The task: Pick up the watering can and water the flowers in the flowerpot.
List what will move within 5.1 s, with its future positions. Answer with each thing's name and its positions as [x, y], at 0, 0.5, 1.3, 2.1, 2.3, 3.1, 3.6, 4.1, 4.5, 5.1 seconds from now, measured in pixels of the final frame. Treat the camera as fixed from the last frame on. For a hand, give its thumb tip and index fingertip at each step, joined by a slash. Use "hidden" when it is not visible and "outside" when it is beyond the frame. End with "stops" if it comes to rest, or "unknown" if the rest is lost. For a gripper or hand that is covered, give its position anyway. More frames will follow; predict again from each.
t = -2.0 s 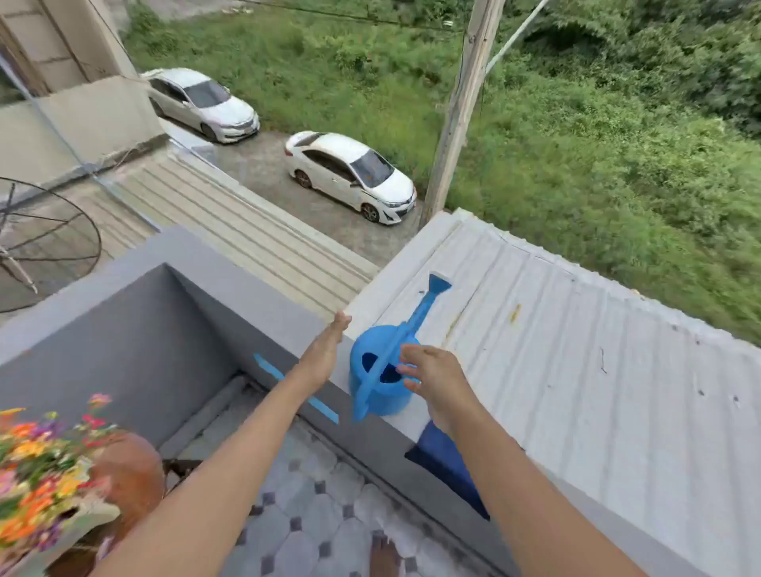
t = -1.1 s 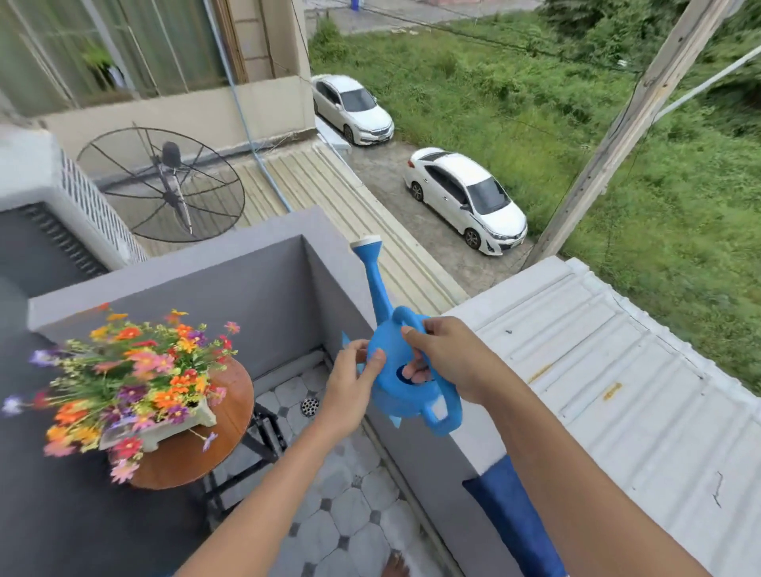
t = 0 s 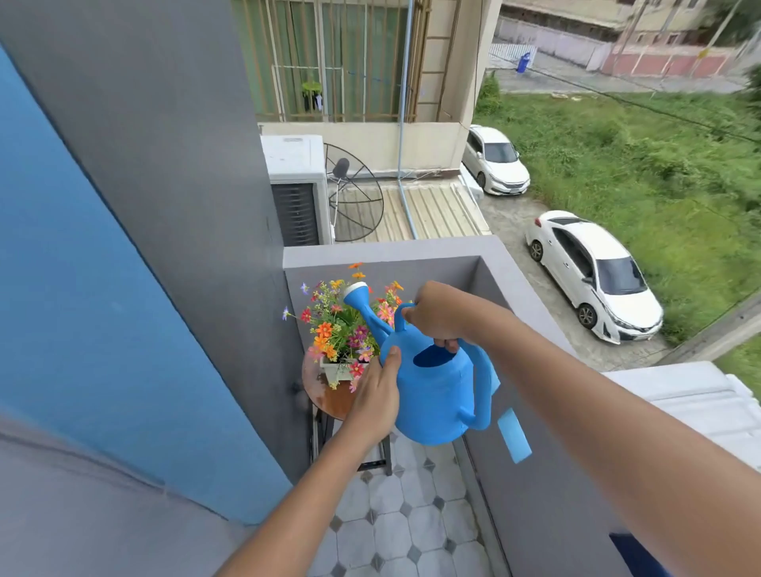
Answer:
blue watering can: [430, 383] [430, 383] [481, 389] [435, 373] [451, 377] [467, 422] [443, 440] [494, 443] [488, 420] [439, 396]
left hand: [398, 344]/[399, 342] [399, 338]/[406, 345] [447, 345]/[460, 353] [405, 325]/[415, 343] [421, 329]/[430, 349] [437, 376]/[438, 376] [406, 399]/[415, 392] [461, 393]/[458, 388] [459, 371]/[460, 372] [411, 351]/[409, 355]
right hand: [415, 309]/[430, 333] [412, 309]/[428, 329] [460, 313]/[474, 329] [422, 302]/[434, 315] [437, 305]/[450, 320] [449, 345]/[459, 359] [418, 363]/[431, 377] [472, 364]/[484, 383] [472, 341]/[486, 362] [416, 324]/[434, 339]

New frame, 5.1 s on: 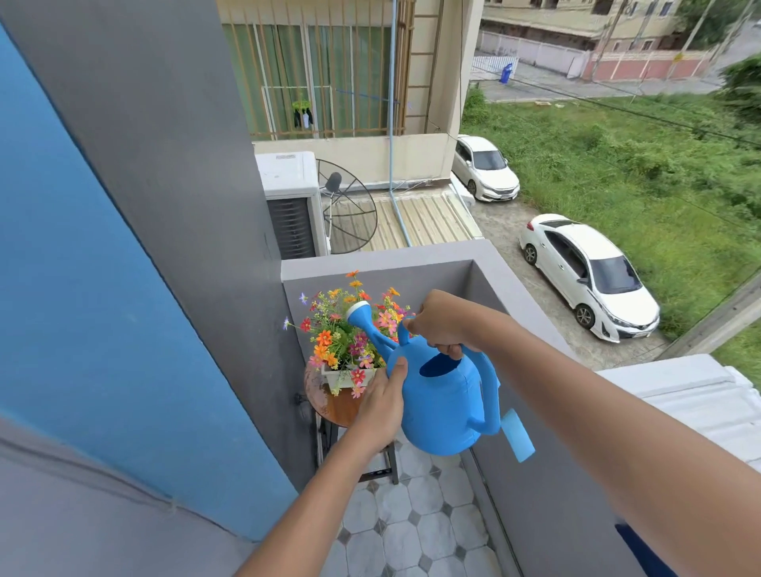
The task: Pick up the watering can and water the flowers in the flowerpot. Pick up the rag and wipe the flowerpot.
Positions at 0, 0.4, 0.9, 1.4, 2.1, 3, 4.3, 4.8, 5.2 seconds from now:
blue watering can: [438, 394] [443, 391] [546, 382] [643, 403] [638, 423] [627, 423] stops
dark blue rag: [642, 552] [642, 552] [642, 552] [642, 552] [642, 552] outside [472, 423] [449, 399] [436, 373]
left hand: [408, 351]/[407, 356] [417, 354]/[419, 355] [542, 344]/[541, 344] [646, 368]/[639, 390] [643, 383]/[638, 404] [716, 550]/[694, 516] [427, 403]/[430, 413] [369, 368]/[381, 373] [365, 367]/[368, 372]
right hand: [412, 325]/[429, 339] [436, 328]/[439, 345] [580, 334]/[583, 351] [690, 376]/[679, 382] [681, 391]/[665, 394] outside [489, 410]/[488, 416] [454, 384]/[454, 385] [447, 355]/[444, 352]

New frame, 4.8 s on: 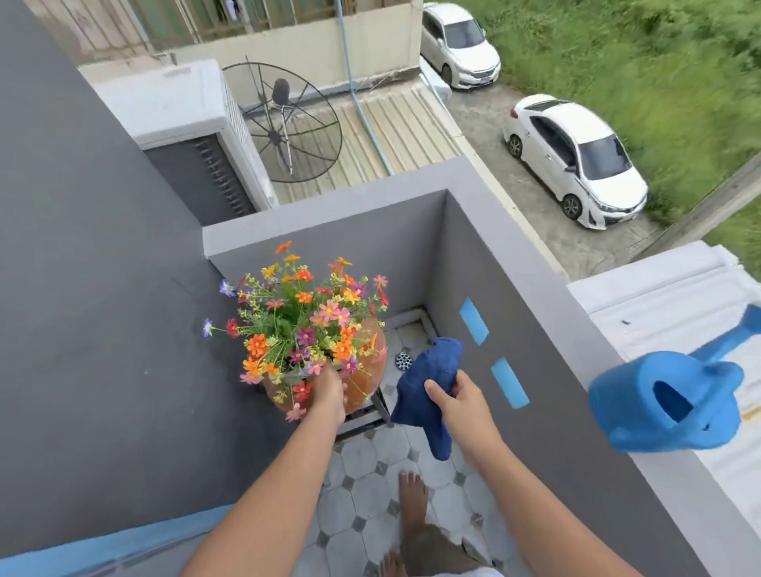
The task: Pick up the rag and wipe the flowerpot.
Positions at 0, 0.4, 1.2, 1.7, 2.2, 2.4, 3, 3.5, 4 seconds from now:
dark blue rag: [428, 390] [411, 354] [358, 258] [347, 232] [343, 249] [340, 225] [348, 253] [380, 237] [344, 234]
white flowerpot with colorful flowers: [304, 331] [301, 334] [263, 232] [252, 190] [250, 192] [253, 190] [267, 192] [276, 193] [265, 182]
left hand: [327, 365]/[343, 367] [325, 360]/[331, 360] [297, 272]/[310, 277] [296, 239]/[311, 243] [287, 241]/[299, 245] [298, 227]/[315, 238] [275, 248]/[291, 244] [280, 244]/[298, 238] [287, 233]/[288, 247]
right hand: [430, 381]/[431, 381] [420, 338]/[417, 333] [364, 222]/[359, 218] [350, 207]/[342, 203] [358, 205]/[356, 224] [352, 162]/[352, 180] [369, 191]/[379, 204] [399, 185]/[406, 200] [368, 159]/[368, 169]

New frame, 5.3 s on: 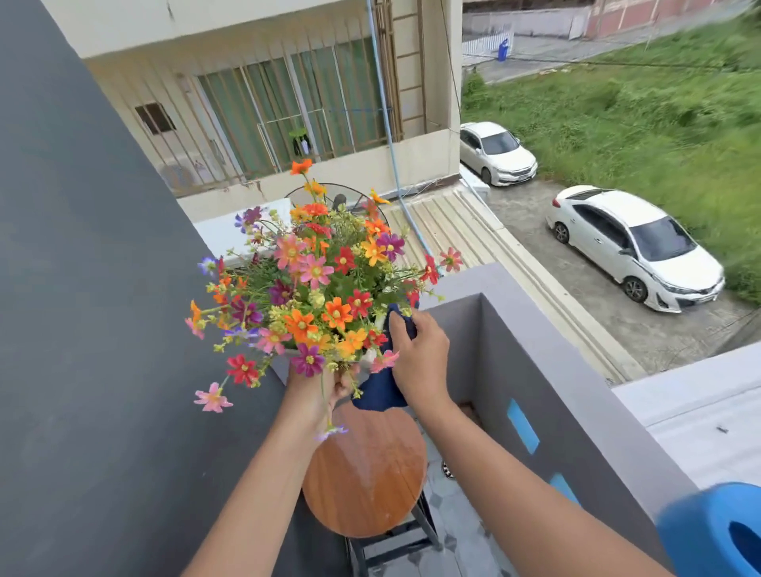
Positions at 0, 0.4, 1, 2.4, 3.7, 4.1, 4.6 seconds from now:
dark blue rag: [384, 371] [404, 362] [437, 348] [414, 308] [380, 315] [389, 371] [401, 292]
white flowerpot with colorful flowers: [321, 300] [330, 303] [343, 308] [314, 286] [299, 285] [292, 277] [306, 269]

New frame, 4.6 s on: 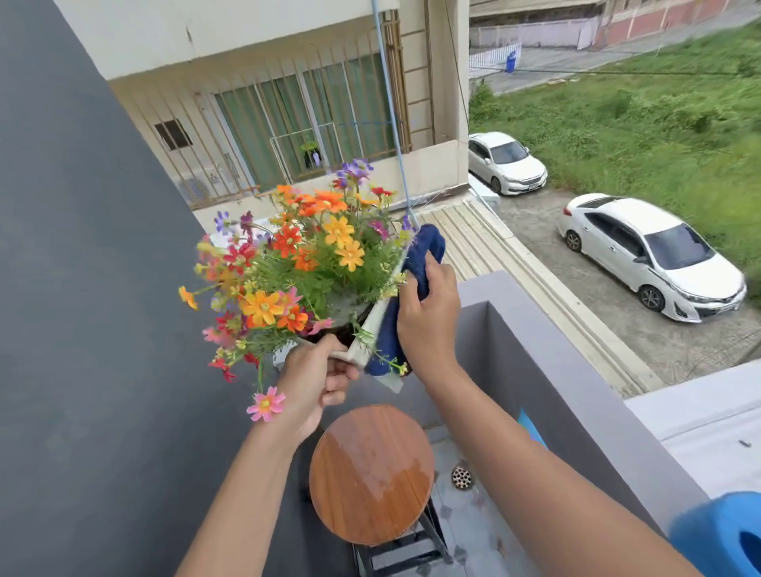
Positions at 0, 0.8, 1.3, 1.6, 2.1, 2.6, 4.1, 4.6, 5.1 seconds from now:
dark blue rag: [402, 297] [445, 355] [427, 354] [404, 359] [385, 370] [416, 312] [393, 366] [420, 310] [398, 317]
white flowerpot with colorful flowers: [312, 276] [346, 311] [357, 295] [346, 288] [335, 286] [323, 289] [307, 280] [318, 275] [325, 268]
left hand: [343, 347]/[351, 360] [305, 368]/[291, 369] [288, 356]/[304, 364] [366, 339]/[381, 344] [351, 360]/[366, 364] [338, 359]/[347, 358] [332, 342]/[340, 342] [347, 346]/[354, 342] [351, 343]/[362, 339]
right hand: [410, 278]/[400, 274] [413, 316]/[428, 307] [418, 304]/[428, 310] [399, 313]/[429, 320] [391, 336]/[420, 340] [420, 290]/[418, 290] [397, 348]/[397, 353] [426, 289]/[424, 283] [412, 275]/[406, 280]

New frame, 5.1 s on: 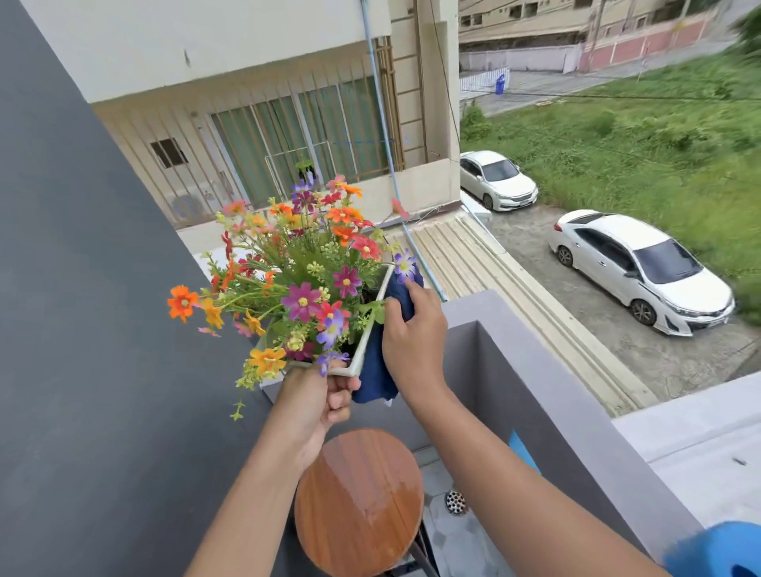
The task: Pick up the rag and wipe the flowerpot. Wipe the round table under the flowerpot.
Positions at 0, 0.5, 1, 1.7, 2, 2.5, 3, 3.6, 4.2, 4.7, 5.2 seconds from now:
dark blue rag: [380, 345] [404, 344] [385, 367] [439, 357] [427, 372] [377, 390] [385, 348] [359, 396] [346, 476] [335, 501] [382, 443]
white flowerpot with colorful flowers: [307, 295] [326, 288] [313, 286] [335, 309] [348, 316] [332, 298] [310, 296] [295, 328] [276, 321] [277, 361] [265, 363]
left hand: [333, 371]/[344, 368] [332, 367]/[353, 366] [331, 364]/[341, 358] [278, 363]/[289, 378] [289, 334]/[299, 356] [341, 343]/[357, 359] [319, 369]/[335, 379] [313, 402]/[332, 402] [284, 385]/[294, 386] [289, 398]/[297, 399] [275, 400]/[284, 397]
right hand: [395, 302]/[388, 308] [423, 315]/[425, 328] [392, 345]/[389, 319] [402, 307]/[407, 310] [409, 317]/[425, 317] [377, 336]/[396, 346] [384, 312]/[389, 283] [365, 368]/[368, 336] [342, 469]/[339, 461] [336, 535]/[323, 511] [366, 449]/[368, 435]

